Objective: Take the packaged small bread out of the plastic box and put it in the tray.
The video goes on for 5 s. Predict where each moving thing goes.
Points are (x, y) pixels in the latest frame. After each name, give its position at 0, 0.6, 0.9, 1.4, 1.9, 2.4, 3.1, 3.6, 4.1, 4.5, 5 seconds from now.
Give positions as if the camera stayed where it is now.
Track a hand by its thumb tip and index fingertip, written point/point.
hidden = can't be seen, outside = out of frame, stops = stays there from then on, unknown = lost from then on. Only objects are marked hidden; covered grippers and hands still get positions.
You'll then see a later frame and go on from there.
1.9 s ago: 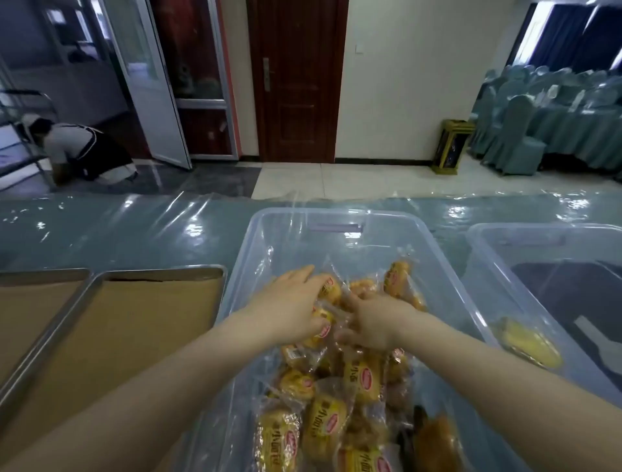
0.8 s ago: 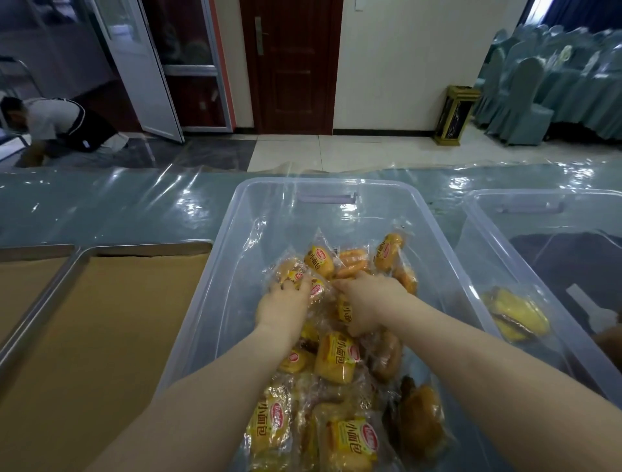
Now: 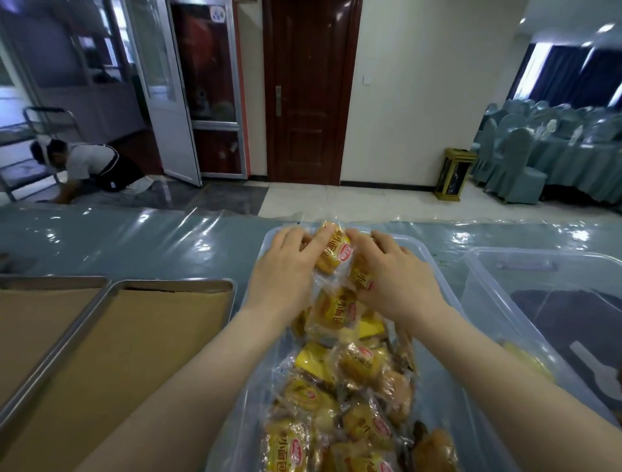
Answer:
bunch of packaged small breads: (335, 272) (26, 297) outside outside outside outside outside stops
left hand: (300, 266)/(325, 222) outside outside outside outside outside outside outside outside/(16, 304) (183, 333)/(199, 304) (318, 291)/(327, 263)
right hand: (347, 285)/(347, 228) (37, 317)/outside outside outside outside outside outside outside (98, 356)/(106, 329) (342, 333)/(333, 317) (353, 327)/(357, 289)

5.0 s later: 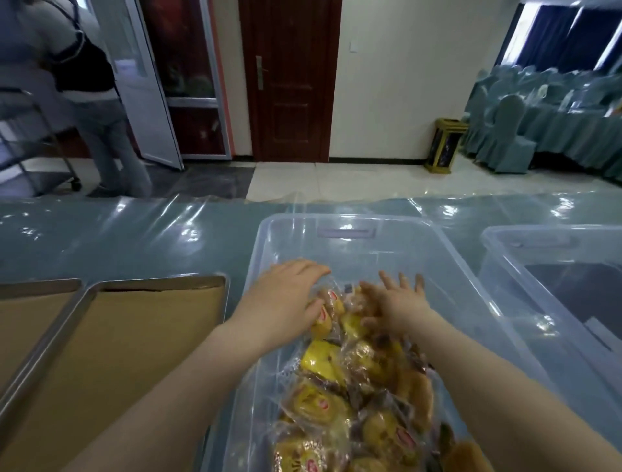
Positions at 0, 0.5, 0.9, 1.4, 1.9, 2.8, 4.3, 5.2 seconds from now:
packaged small bread: (323, 316) (315, 313) (315, 312) (321, 269) (206, 308) hidden outside outside
bunch of packaged small breads: (367, 300) (362, 309) (360, 311) (366, 284) (277, 314) hidden outside outside
left hand: (325, 291)/(332, 256) (330, 332)/(319, 274) (309, 313)/(321, 294) (334, 284)/(335, 246) (221, 332)/(229, 276) unknown
right hand: (360, 320)/(363, 278) (347, 328)/(347, 295) (350, 315)/(349, 298) (374, 277)/(372, 270) (307, 264)/(310, 260) unknown

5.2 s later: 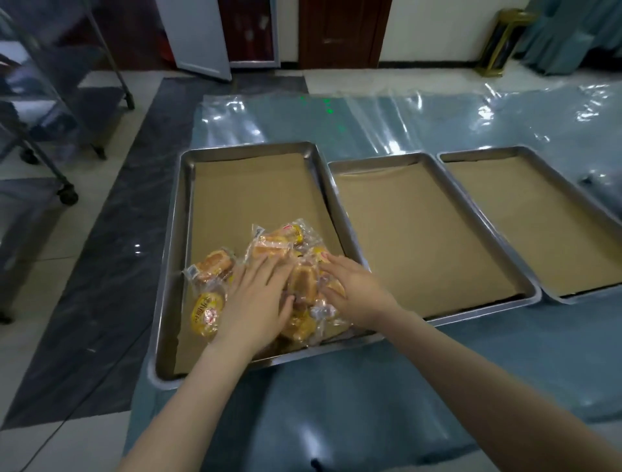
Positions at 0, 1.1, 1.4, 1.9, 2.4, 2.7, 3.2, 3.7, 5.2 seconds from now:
left hand: (294, 292)/(294, 255) outside outside outside outside outside outside outside outside
right hand: (320, 286)/(317, 258) outside outside outside outside outside outside outside outside

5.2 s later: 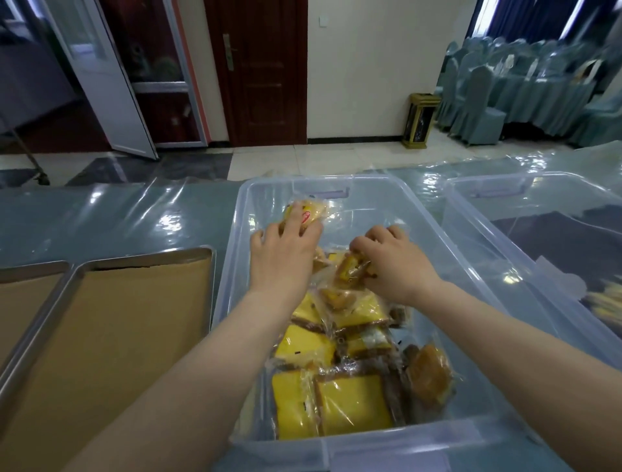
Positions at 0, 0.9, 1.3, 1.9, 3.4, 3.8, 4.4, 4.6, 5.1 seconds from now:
bunch of packaged small breads: (303, 234) outside outside outside outside stops
bunch of packaged small breads: (350, 275) outside outside outside outside outside stops
left hand: (297, 253)/(318, 212) outside unknown
right hand: (366, 273)/(352, 247) outside outside outside outside outside outside outside (247, 301)/(234, 285)

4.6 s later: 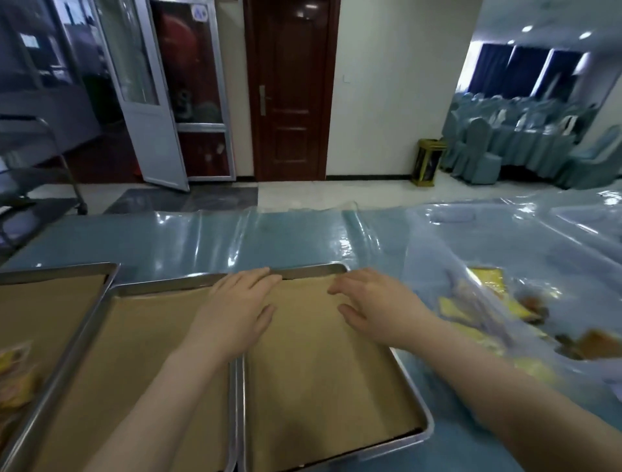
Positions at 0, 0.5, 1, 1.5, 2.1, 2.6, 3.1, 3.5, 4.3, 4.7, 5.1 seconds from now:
packaged small bread: hidden hidden (491, 292) (491, 292) (491, 292) (472, 299) (477, 276) (497, 245) outside outside outside
pair of packaged small breads: (593, 345) (593, 345) (593, 345) (567, 316) (547, 279) (537, 272) (528, 258) (546, 234) outside outside outside
left hand: (276, 301)/(281, 268) (443, 296)/(437, 269) (543, 296)/(529, 259) (538, 306)/(521, 263) (530, 294)/(506, 264) (491, 306)/(472, 289) (495, 281)/(481, 268) (513, 265)/(499, 226) outside outside outside
right hand: (340, 303)/(327, 287) (519, 280)/(500, 271) (580, 310)/(565, 304) (566, 318)/(531, 299) (552, 278)/(524, 271) (534, 277)/(517, 272) (519, 263)/(508, 254) (518, 258)/(509, 216) outside/(130, 453) outside outside

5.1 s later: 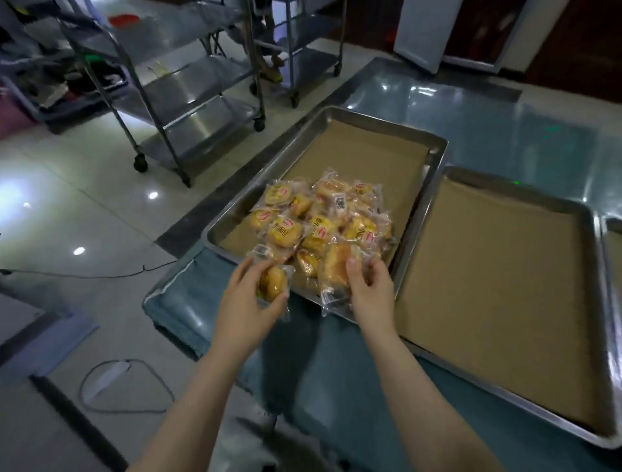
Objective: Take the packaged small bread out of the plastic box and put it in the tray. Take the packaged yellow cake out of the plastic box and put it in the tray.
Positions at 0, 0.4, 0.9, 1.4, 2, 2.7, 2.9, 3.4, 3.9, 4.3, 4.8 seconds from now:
packaged small bread: (273, 282) (273, 228) (275, 223) (289, 228) hidden hidden hidden hidden hidden hidden hidden
pair of packaged small breads: (342, 271) (305, 239) (310, 246) (352, 267) (352, 267) hidden hidden hidden hidden hidden hidden
left hand: (288, 292)/(277, 260) (282, 244)/(279, 203) (283, 240)/(280, 199) (331, 276)/(355, 237) (591, 239)/outside outside outside unknown
right hand: (349, 257)/(353, 264) (317, 258)/(340, 228) (300, 269)/(324, 237) (383, 276)/(395, 246) outside outside outside outside outside outside outside

